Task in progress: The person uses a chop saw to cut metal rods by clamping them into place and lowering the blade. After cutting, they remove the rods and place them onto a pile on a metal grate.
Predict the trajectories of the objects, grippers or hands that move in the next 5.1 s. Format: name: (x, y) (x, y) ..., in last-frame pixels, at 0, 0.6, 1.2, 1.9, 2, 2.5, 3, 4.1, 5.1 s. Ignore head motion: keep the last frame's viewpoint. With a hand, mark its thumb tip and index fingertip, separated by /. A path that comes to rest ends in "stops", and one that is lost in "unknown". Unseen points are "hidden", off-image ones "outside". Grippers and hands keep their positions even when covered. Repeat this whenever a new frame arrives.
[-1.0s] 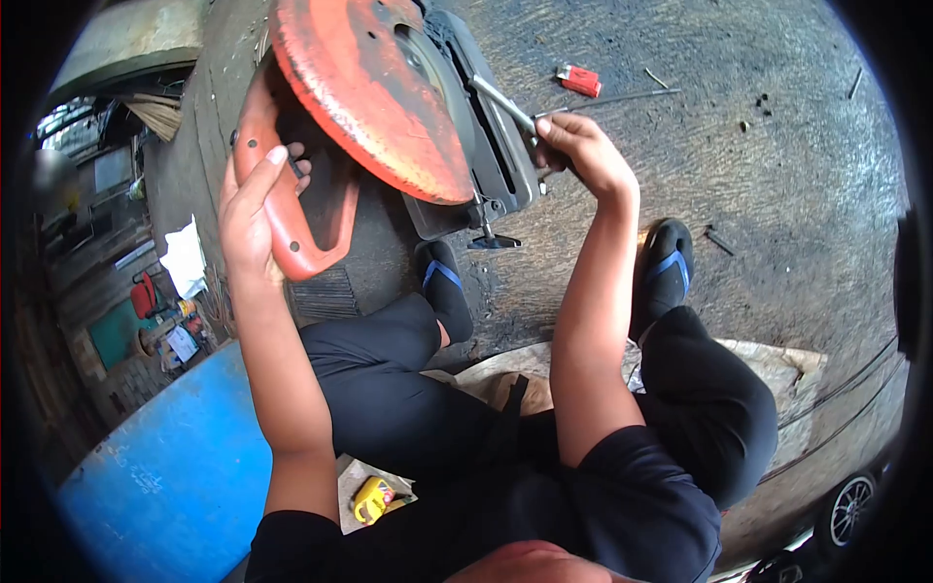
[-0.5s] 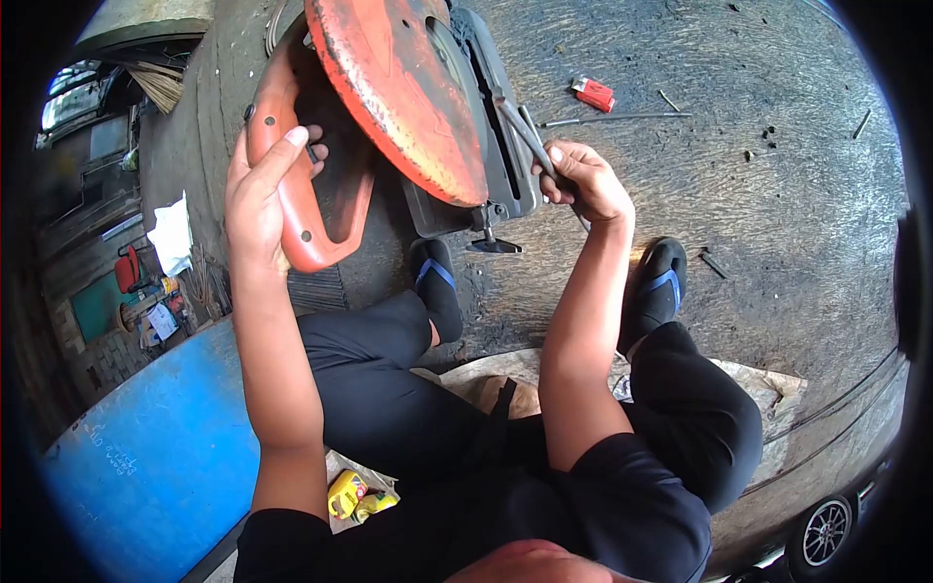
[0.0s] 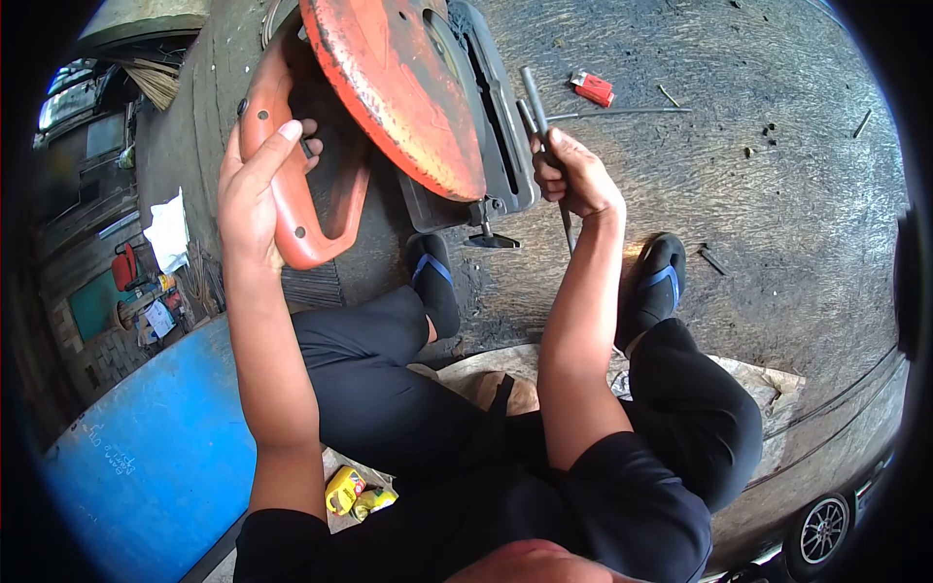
short gray metal rod: (554, 160) (535, 196) (581, 201) (387, 435) (351, 478) (263, 397) (205, 387) (181, 394) (303, 294)
orange chop saw: (381, 108) (377, 104) (383, 101) (388, 85) stops
right hand: (556, 129)/(538, 151) (521, 171)/(518, 198) (547, 175)/(557, 178) (344, 417)/(340, 382) (294, 455)/(305, 401) (350, 389)/(342, 355) (357, 451)/(314, 410) (203, 407)/(193, 396) (300, 296)/(301, 288)

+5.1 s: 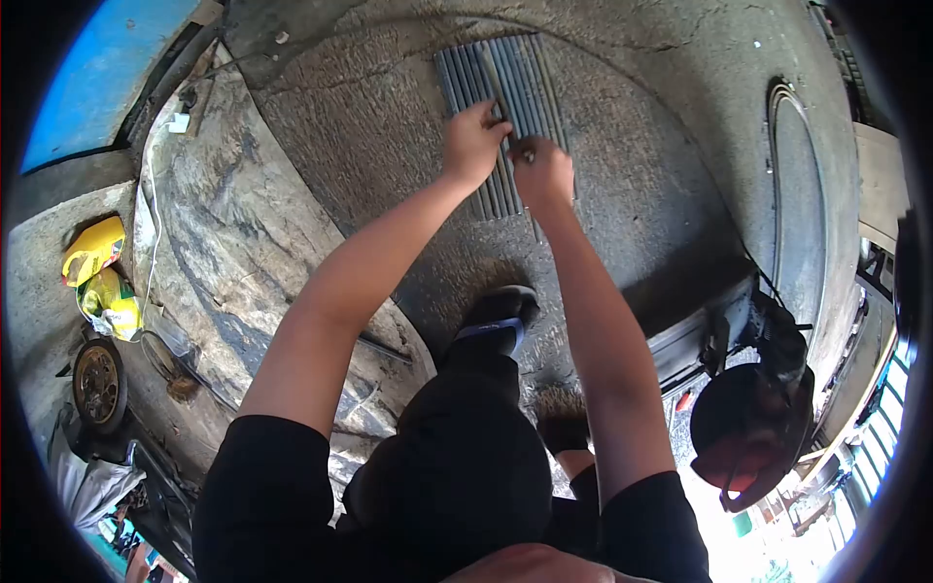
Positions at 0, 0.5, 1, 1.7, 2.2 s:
short gray metal rod: (518, 157) (506, 125) stops
right hand: (513, 153)/(523, 148) (509, 128)/(513, 122) stops

